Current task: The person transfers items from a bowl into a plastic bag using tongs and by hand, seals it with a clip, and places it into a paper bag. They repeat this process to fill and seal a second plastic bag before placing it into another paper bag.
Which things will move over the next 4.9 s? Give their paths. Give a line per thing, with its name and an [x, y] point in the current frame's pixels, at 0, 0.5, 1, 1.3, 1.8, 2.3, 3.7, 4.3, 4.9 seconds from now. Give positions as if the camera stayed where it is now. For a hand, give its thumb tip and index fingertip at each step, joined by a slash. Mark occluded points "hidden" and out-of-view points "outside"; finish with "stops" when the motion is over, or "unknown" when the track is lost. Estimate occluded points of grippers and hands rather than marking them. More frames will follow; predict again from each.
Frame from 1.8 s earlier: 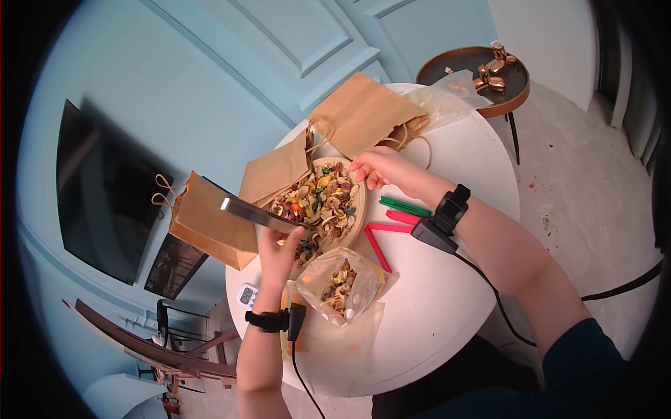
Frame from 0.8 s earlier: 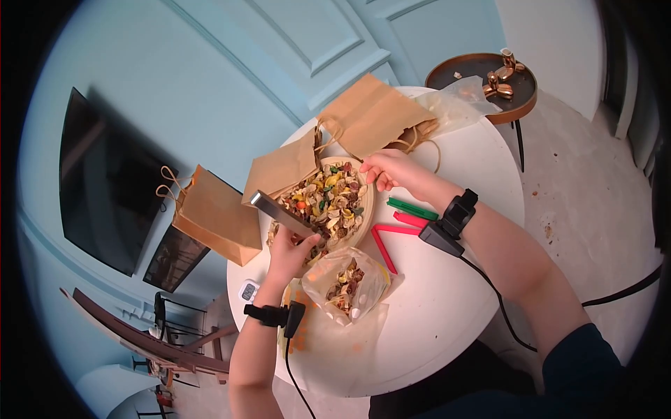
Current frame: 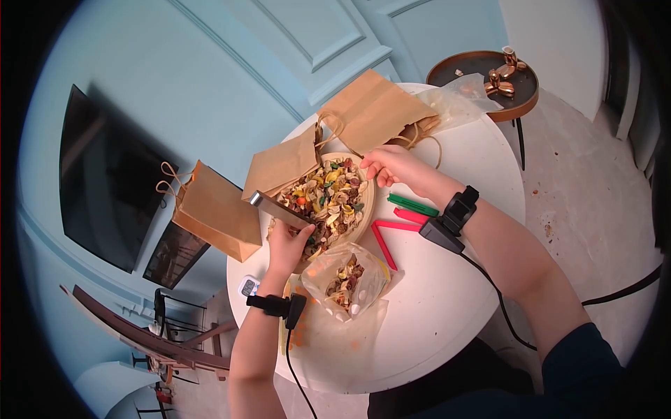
metal tongs: [283, 213] [245, 218] [244, 262] [259, 255] [264, 238] [258, 244] [331, 179] [367, 170] [436, 208]
left hand: [311, 226]/[297, 213] [285, 224]/[274, 218] [303, 282]/[279, 248] [287, 277]/[286, 256] [321, 263]/[305, 238] [334, 275]/[297, 231] [254, 253]/[263, 257] [306, 287]/[308, 287] [304, 282]/[313, 291]
right hand: [367, 156]/[365, 169] [367, 157]/[365, 169] [367, 159]/[365, 171] [367, 158]/[365, 169] [323, 249]/[316, 236] [320, 274]/[319, 254] [346, 196]/[350, 176] [387, 176]/[406, 174] [446, 217]/[467, 202]

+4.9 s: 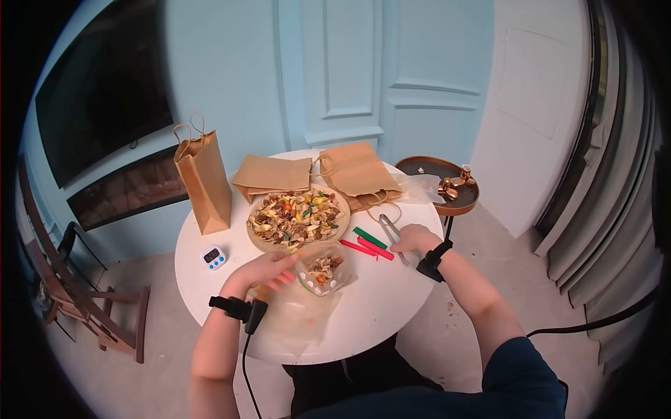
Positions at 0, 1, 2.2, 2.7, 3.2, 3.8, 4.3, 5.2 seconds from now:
metal tongs: [394, 238] [403, 255] stops
orange-dotted zip bag with dried pieces: [324, 269] [326, 256] [317, 239] [317, 251] [314, 254] [318, 271] [344, 269] [316, 279]
left hand: [296, 256]/[290, 270] [297, 248]/[305, 262] [291, 229]/[282, 225] [277, 235]/[274, 233] [265, 232]/[273, 236] [282, 257]/[280, 249] [295, 262]/[288, 259] [261, 264]/[250, 259]
right hand: [393, 250]/[407, 247] [348, 248]/[344, 255] [336, 225]/[339, 224] [345, 214]/[344, 207] [359, 220]/[349, 224] [351, 270]/[349, 263] [366, 227]/[374, 219] [371, 244]/[383, 235]

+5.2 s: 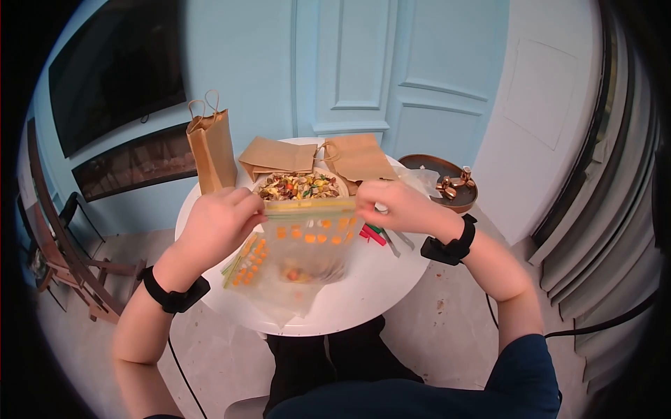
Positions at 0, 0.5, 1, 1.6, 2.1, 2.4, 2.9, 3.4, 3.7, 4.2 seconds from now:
orange-dotted zip bag with dried pieces: [309, 241] [307, 232] [307, 242] [318, 224] [321, 219] [316, 237] [294, 238] [294, 245] [279, 230] [267, 232]
left hand: [261, 220]/[251, 213] [263, 206]/[256, 204] [282, 204]/[280, 202] [266, 254]/[261, 245] [264, 259]/[259, 258] [269, 230]/[264, 222] [259, 184]/[255, 187] [287, 208]/[282, 192] [279, 183]/[271, 183] [251, 183]/[243, 184]
right hand: [363, 213]/[374, 206] [355, 193]/[362, 189] [309, 214]/[308, 191] [309, 183]/[319, 177] [315, 171]/[327, 167] [297, 203]/[307, 194] [339, 222]/[334, 212] [289, 214]/[291, 215] [318, 243]/[323, 236] [326, 250]/[328, 252]

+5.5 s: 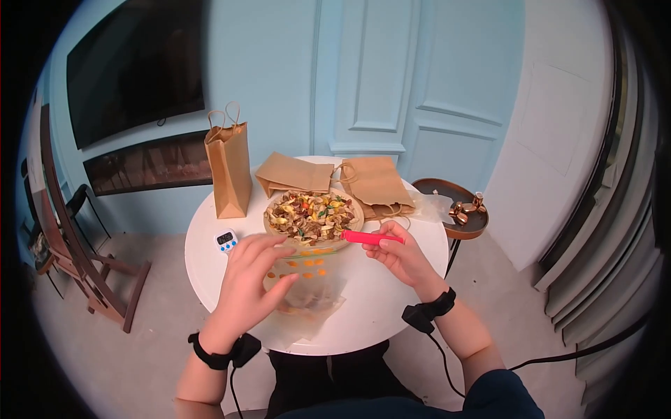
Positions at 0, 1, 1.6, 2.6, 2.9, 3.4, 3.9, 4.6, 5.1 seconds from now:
orange-dotted zip bag with dried pieces: [299, 283] [295, 287] [294, 286] [295, 285] [293, 288] [295, 282] [284, 285] [301, 281] [410, 238]
red sealing clip: [372, 239] [321, 256] [309, 254] [315, 250] [312, 255] [311, 255] [284, 277] [327, 259] [480, 180]
brown paper bag with orange-taped rim: [230, 171] [230, 171] [230, 171] [230, 171] [230, 171] [230, 171] [233, 167] [226, 101] [269, 223]
left hand: [290, 276]/[286, 254] [299, 261]/[298, 229] [289, 257]/[290, 244] [283, 252]/[290, 230] [281, 245]/[292, 242] [267, 233]/[267, 216] [229, 150]/[226, 136] [187, 95]/[181, 92] [218, 224]/[217, 209]
right hand: [379, 242]/[380, 234] [324, 267]/[328, 245] [319, 265]/[319, 252] [321, 259]/[324, 249] [318, 262]/[322, 252] [317, 265]/[316, 239] [290, 273]/[285, 258] [327, 262]/[326, 258] [452, 178]/[452, 180]

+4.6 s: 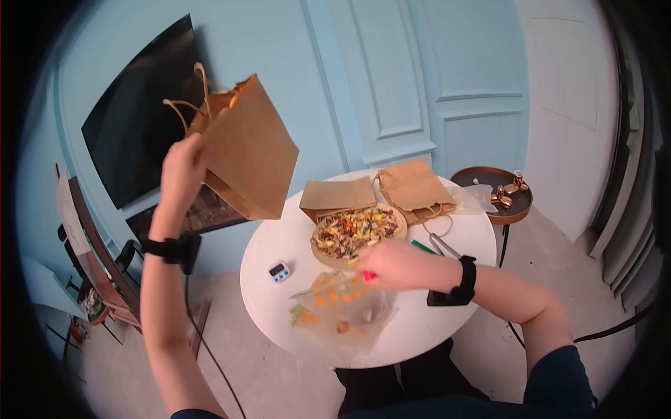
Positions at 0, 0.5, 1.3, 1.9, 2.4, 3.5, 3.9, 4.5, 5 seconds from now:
orange-dotted zip bag with dried pieces: [346, 301] [426, 253] [233, 227] [274, 216] [254, 231] [278, 276] [277, 270] hidden hidden
red sealing clip: [369, 275] [492, 173] [309, 161] [338, 135] hidden [329, 258] [344, 240] hidden hidden
brown paper bag with orange-taped rim: [244, 150] [307, 256] [316, 286] [296, 298] [295, 300] [288, 306] [298, 297] [285, 280] [307, 296]
left hand: [207, 154]/[200, 153] [260, 263]/[256, 251] [286, 334]/[287, 327] [270, 330]/[267, 323] [266, 326]/[261, 321] [253, 306]/[250, 304] [252, 295]/[246, 295] [206, 293]/[199, 290] [254, 303]/[237, 278]
right hand: [369, 279]/[368, 275] [466, 180]/[468, 180] [271, 162]/[282, 168] [323, 135]/[323, 142] [270, 152]/[269, 151] [327, 244]/[327, 240] [336, 235]/[349, 240] [314, 198]/[333, 209] [341, 233]/[338, 217]

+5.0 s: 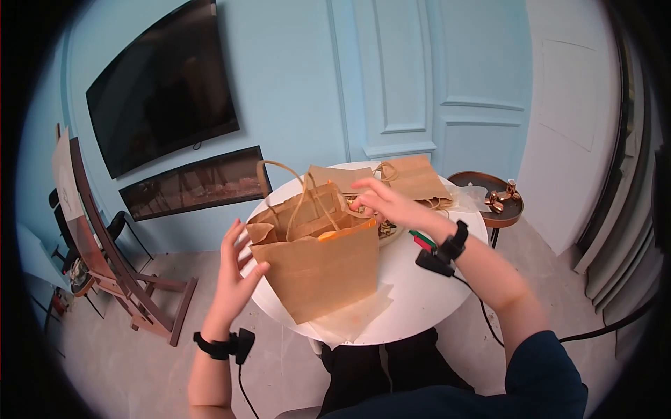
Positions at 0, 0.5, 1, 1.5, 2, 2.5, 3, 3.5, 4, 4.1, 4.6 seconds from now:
brown paper bag with orange-taped rim: [318, 262] [320, 260] [317, 257] [316, 256] [315, 257] [314, 259] [318, 261] [325, 279] [315, 240] [319, 225] [335, 254]
left hand: [268, 263]/[253, 237] [283, 263]/[283, 250] [270, 254]/[275, 245] [271, 257]/[271, 244] [270, 258]/[265, 244] [279, 254]/[256, 229] [270, 251]/[267, 237] [281, 273]/[275, 261] [280, 235]/[275, 238] [301, 240]/[299, 239] [312, 235]/[299, 203]
right hand: [359, 202]/[353, 190] [355, 238]/[346, 215] [352, 246]/[347, 214] [354, 242]/[359, 224] [352, 227]/[352, 204] [349, 242]/[341, 220] [348, 236]/[338, 218] [347, 252]/[349, 241] [339, 225]/[346, 215] [329, 223]/[328, 227] [339, 230]/[345, 234]

